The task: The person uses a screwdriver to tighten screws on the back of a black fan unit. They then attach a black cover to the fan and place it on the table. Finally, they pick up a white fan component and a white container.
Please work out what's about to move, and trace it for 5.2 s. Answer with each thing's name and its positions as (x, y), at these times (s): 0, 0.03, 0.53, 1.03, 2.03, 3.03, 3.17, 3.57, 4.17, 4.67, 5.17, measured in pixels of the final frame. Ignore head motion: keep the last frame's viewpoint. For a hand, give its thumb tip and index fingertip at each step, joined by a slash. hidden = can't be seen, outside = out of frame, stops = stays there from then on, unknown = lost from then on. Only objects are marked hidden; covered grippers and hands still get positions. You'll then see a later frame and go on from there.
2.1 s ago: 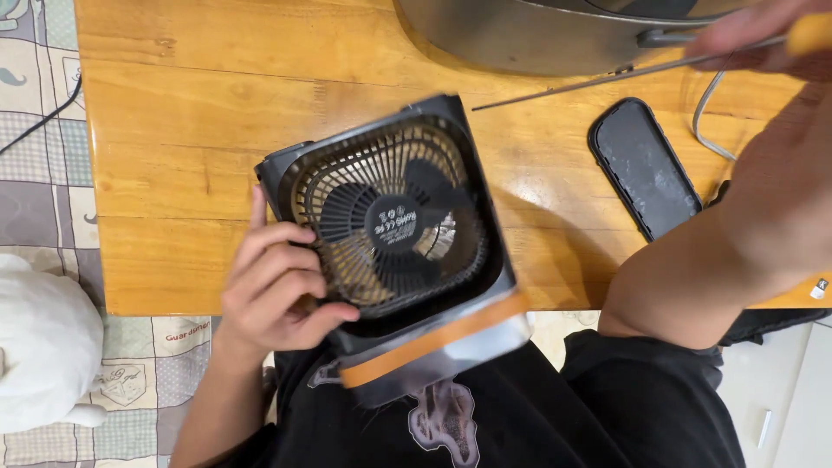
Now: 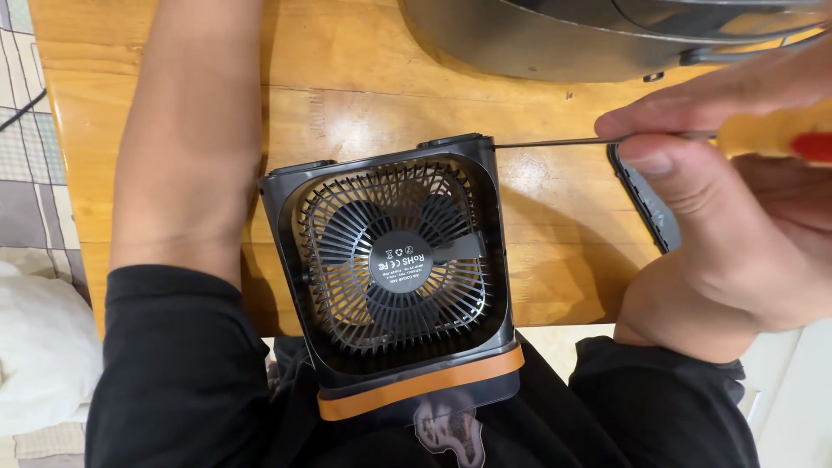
long screwdriver with yellow and red handle: (689, 135) (692, 134) (669, 121) (677, 120) (683, 121) (687, 126) (674, 124) (693, 128) (689, 124) stops
right hand: (683, 87)/(685, 47) (682, 91)/(684, 49) (686, 135)/(686, 62) (709, 138)/(707, 37) (801, 135)/(796, 20) (728, 128)/(736, 74) (705, 107)/(729, 85) (762, 135)/(758, 74) (728, 133)/(760, 53) (747, 130)/(740, 57) (737, 122)/(761, 52)

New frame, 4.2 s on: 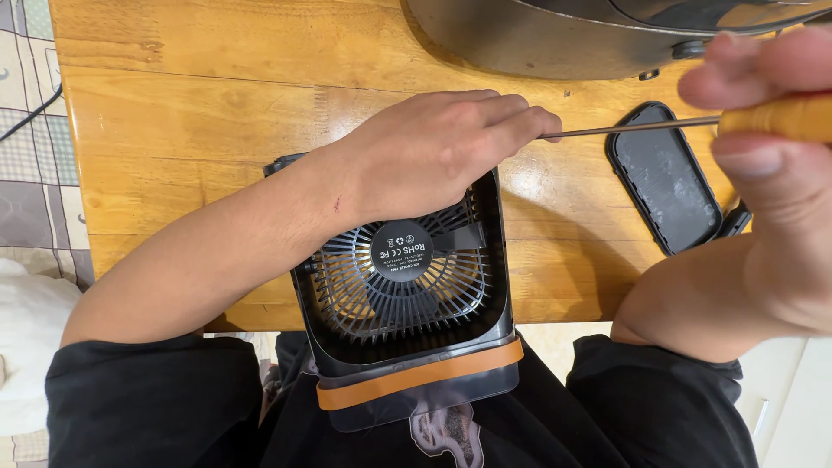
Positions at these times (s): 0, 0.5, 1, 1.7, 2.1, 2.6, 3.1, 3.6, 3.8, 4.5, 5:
long screwdriver with yellow and red handle: (692, 122) (692, 124) (690, 119) (688, 117) (695, 117) (693, 125) (686, 124) (664, 128) (693, 129) stops
right hand: (731, 130)/(760, 53) (748, 127)/(740, 58) (739, 118)/(760, 51) (720, 104)/(752, 73) (737, 116)/(771, 53) (729, 130)/(743, 74) (709, 94)/(740, 84) (697, 106)/(764, 75) (742, 134)/(750, 79) (728, 145)/(737, 88) (721, 100)/(757, 82)

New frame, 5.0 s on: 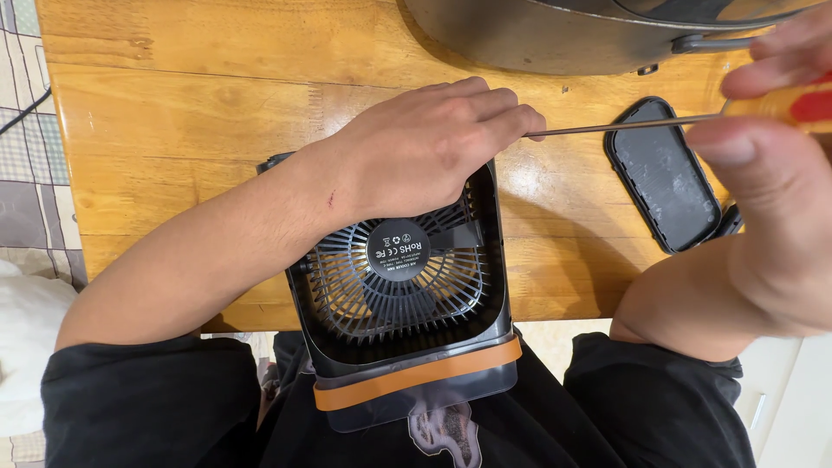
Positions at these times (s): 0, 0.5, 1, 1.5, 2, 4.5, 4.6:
black fan unit with orange strap: (398, 272) (398, 270) (398, 271) (398, 272) (399, 272) (372, 214) (377, 214)
long screwdriver with yellow and red handle: (689, 120) (664, 122) (680, 111) (686, 112) (687, 122) hidden (695, 134)
left hand: (452, 140)/(535, 129) (456, 138)/(537, 127) (451, 139)/(531, 126) (454, 141)/(530, 131) (452, 140)/(533, 132) (410, 100)/(436, 93) (416, 103)/(449, 103)
right hand: (719, 96)/(756, 78) (701, 92)/(751, 67) (720, 95)/(764, 38) (736, 118)/(763, 34) (732, 135)/(799, 18) unknown

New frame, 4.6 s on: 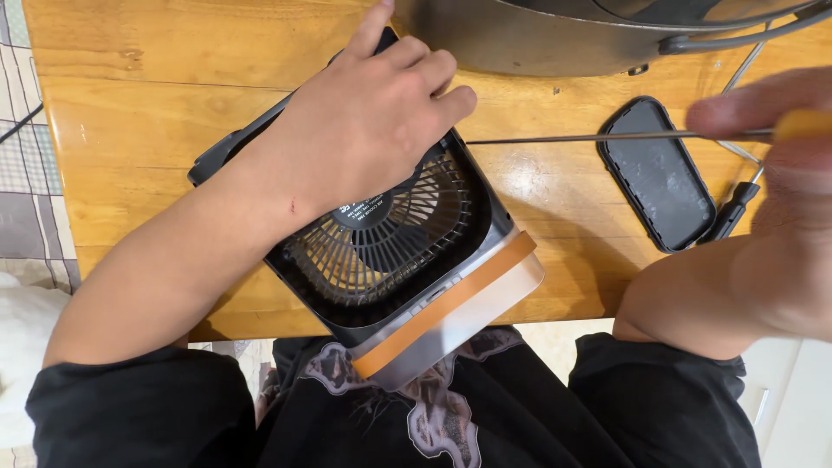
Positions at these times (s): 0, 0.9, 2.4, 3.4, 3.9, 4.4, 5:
long screwdriver with yellow and red handle: (682, 134) (682, 135) (662, 125) (678, 121) (675, 136) (679, 115) (679, 109)
left hand: (406, 107)/(439, 106) (440, 142)/(445, 155) (456, 134)/(466, 135) (455, 135)/(454, 145) stops
right hand: (730, 184)/(745, 151) (764, 115)/(687, 117) (703, 127)/(739, 39) (710, 131)/outside (687, 183)/(716, 64) (618, 230)/(719, 88) (681, 107)/(726, 48)

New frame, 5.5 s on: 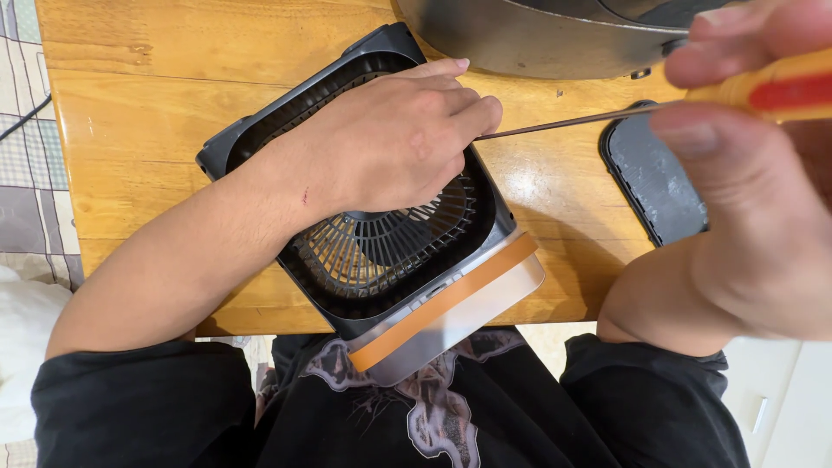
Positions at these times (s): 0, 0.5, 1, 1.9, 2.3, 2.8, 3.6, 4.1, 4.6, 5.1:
long screwdriver with yellow and red handle: (676, 103) (665, 100) (649, 79) (653, 122) (650, 124) (659, 114) (662, 110) (650, 110) (645, 101) (639, 113)
left hand: (450, 133)/(478, 131) (454, 136)/(476, 135) (455, 139)/(474, 135) (505, 154)/(479, 130) (490, 137)/(470, 144) (439, 132)/(477, 145) (505, 154)/(498, 131) (501, 140)/(485, 132) stops
right hand: (695, 97)/(713, 51) (693, 89)/(725, 46) (615, 86)/(647, 78) (576, 117)/(597, 109) (570, 123)/(586, 116) (575, 121)/(583, 112) (530, 119)/(565, 118) (523, 123)/(558, 115) (535, 117)/(569, 100) (530, 125)/(567, 99)

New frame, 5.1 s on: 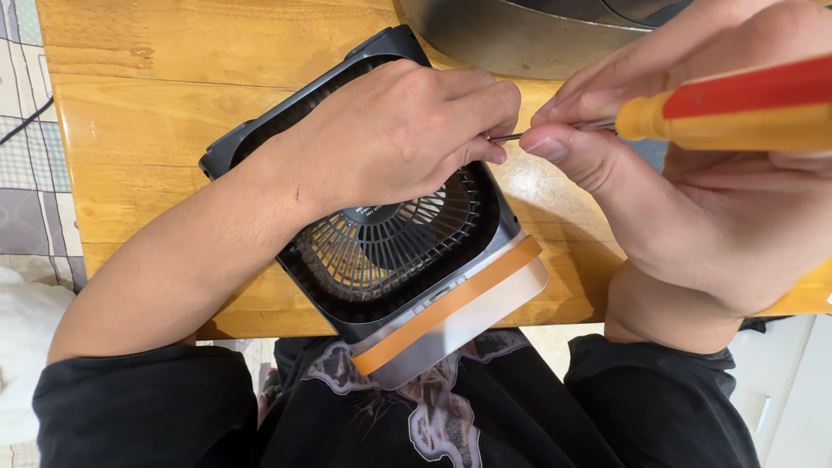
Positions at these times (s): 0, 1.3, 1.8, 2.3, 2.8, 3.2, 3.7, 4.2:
long screwdriver with yellow and red handle: (640, 118) (657, 102) (662, 109) (636, 126) (642, 115) (644, 114) (640, 105) (640, 105)
left hand: (499, 144)/(484, 134) (475, 126)/(491, 134) (492, 141)/(511, 132) (502, 148)/(496, 135) (502, 148)/(500, 136) (499, 145)/(495, 140) (498, 147)/(491, 138) (497, 147)/(497, 133)
right hand: (529, 129)/(566, 104) (589, 115)/(647, 55) (575, 116)/(622, 60) (538, 116)/(578, 65) (536, 123)/(572, 78) (533, 125)/(569, 85) (536, 121)/(570, 85) (530, 124)/(563, 92)

